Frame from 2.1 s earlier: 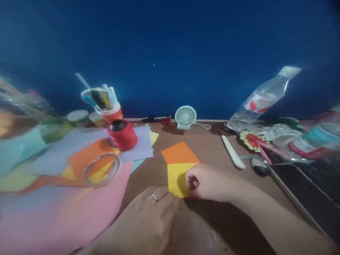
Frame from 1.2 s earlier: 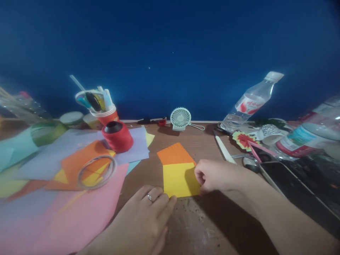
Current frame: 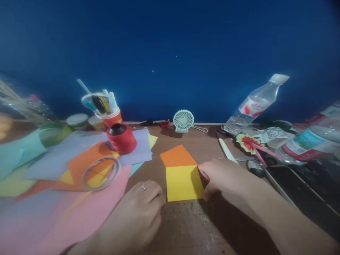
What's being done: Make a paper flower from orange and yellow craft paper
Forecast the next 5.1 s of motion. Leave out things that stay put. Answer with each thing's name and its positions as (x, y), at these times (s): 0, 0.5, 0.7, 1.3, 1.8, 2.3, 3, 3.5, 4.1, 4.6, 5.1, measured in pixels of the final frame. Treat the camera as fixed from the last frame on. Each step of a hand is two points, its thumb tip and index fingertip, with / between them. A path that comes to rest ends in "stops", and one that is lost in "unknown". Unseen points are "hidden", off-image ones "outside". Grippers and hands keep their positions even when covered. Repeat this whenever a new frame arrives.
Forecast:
folded yellow paper square: (184, 183) (195, 226) (198, 228) (189, 219) (189, 217) (173, 175) (171, 172) (174, 188) (162, 177) (175, 167) (158, 164)
left hand: (158, 209)/(168, 207) outside/(201, 248) (174, 254)/(198, 232) outside/(186, 241) (181, 195)/(179, 193) (160, 161)/(162, 158) (165, 167)/(163, 157) (173, 174)/(172, 171) (157, 161)/(157, 163) (151, 157)/(155, 159) (162, 161)/(160, 154)
right hand: (207, 202)/(208, 184) (190, 178)/(199, 165) (186, 161)/(195, 162) (199, 201)/(200, 198) (186, 204)/(185, 196) (185, 159)/(183, 151) (185, 159)/(184, 151) (179, 169)/(179, 175) (196, 151)/(196, 156) (190, 150)/(189, 155) (185, 157)/(184, 162)

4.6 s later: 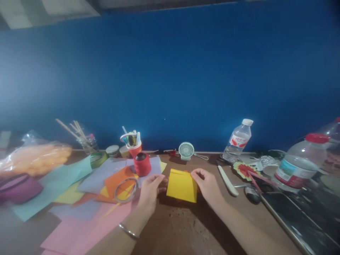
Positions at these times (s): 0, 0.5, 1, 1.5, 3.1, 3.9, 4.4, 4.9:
folded yellow paper square: (182, 186) (169, 182) stops
white utility knife: (227, 181) (227, 181) (220, 176) (208, 176) (204, 180) (209, 182) (209, 181) (205, 180)
left hand: (165, 175)/(167, 178) (172, 180)/(170, 176) stops
right hand: (192, 172)/(192, 177) (189, 177)/(188, 182) (220, 177)/(219, 174) (204, 170)/(201, 176) (201, 173)/(201, 181) (207, 178)/(208, 187) (207, 177)/(206, 183) (201, 172)/(200, 182)

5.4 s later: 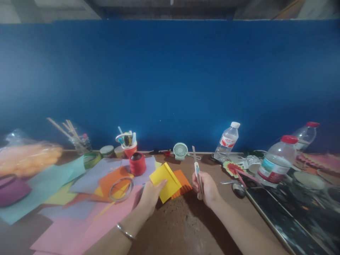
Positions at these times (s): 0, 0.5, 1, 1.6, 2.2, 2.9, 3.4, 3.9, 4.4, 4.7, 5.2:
folded yellow paper square: (165, 182) (166, 182) (165, 182) (163, 179) (169, 186) (155, 174) (156, 175) (157, 186) (157, 187) (155, 190) (163, 240)
white utility knife: (199, 178) (201, 180) (201, 178) (195, 177) (190, 181) (183, 184) (186, 182) (185, 188) (184, 187) (184, 187) (194, 212)
left hand: (167, 180)/(166, 177) (168, 180)/(165, 174) (168, 180)/(166, 174) (166, 178)/(163, 171) (172, 184)/(174, 182) (161, 176)/(160, 170) (163, 177)/(162, 172) (155, 177)/(145, 165) (169, 177)/(169, 180) (167, 179)/(166, 182) (173, 215)/(174, 217)
right hand: (198, 172)/(194, 180) (200, 176)/(198, 184) (201, 175)/(199, 182) (188, 177)/(188, 176) (184, 179)/(183, 184) (184, 185)/(181, 184) (185, 183)/(181, 179) (184, 187)/(184, 189) (185, 188)/(185, 189) (187, 189)/(185, 189) (195, 213)/(188, 208)

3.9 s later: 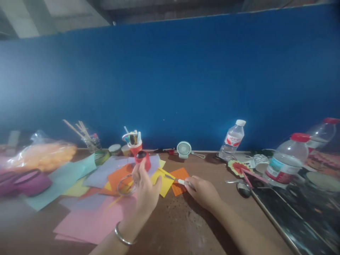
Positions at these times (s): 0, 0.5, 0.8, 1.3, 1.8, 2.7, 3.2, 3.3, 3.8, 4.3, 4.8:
folded yellow paper square: (161, 182) (161, 183) (159, 186) (166, 232) (169, 221) (172, 218) (172, 217) stops
white utility knife: (188, 185) (187, 184) (187, 185) (196, 209) (199, 206) stops
left hand: (159, 174)/(149, 162) (173, 174)/(173, 177) (171, 176)/(169, 179) (176, 210)/(177, 212) (183, 228)/(186, 211) (183, 230)/(187, 204) (184, 230)/(188, 204) (184, 230)/(188, 204) (184, 230)/(188, 207) (188, 241)/(188, 206) (187, 238)/(187, 205)
right hand: (187, 184)/(187, 186) (188, 185)/(188, 186) (190, 186)/(188, 186) (197, 209)/(191, 205) (200, 207)/(193, 201) (203, 205)/(199, 207) stops

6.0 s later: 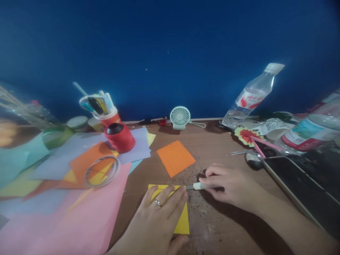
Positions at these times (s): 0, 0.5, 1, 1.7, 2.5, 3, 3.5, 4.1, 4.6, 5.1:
left hand: (183, 235)/(191, 196) (183, 235)/(191, 197) (181, 230)/(191, 196) (181, 226)/(190, 193) (183, 227)/(189, 194) (180, 226)/(186, 191) (182, 225)/(187, 189) (179, 229)/(186, 192) (180, 233)/(191, 198) (184, 235)/(192, 197)

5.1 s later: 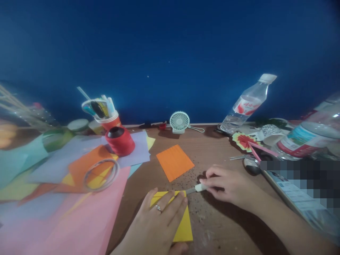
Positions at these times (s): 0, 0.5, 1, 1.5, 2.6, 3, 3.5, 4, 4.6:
folded yellow paper square: (169, 215) (171, 216) (171, 216) (171, 216) (152, 200) (154, 198) (160, 198) stops
white utility knife: (207, 186) (205, 182) (207, 183) (207, 183) (205, 189) (205, 193) (209, 200) (210, 197) (209, 197)
left hand: (183, 241)/(191, 202) (184, 240)/(189, 202) (184, 241)/(190, 202) (183, 242)/(191, 202) (176, 226)/(178, 189) (178, 230)/(179, 193) (175, 232)/(183, 195) (178, 233)/(187, 197) (179, 234)/(186, 197)
right hand: (209, 185)/(203, 187) (208, 183)/(200, 183) (210, 182)/(201, 183) (209, 182)/(201, 182) (210, 190)/(199, 187) (210, 193)/(200, 191) (214, 201)/(213, 204) (215, 196)/(218, 204) (214, 196)/(214, 202)

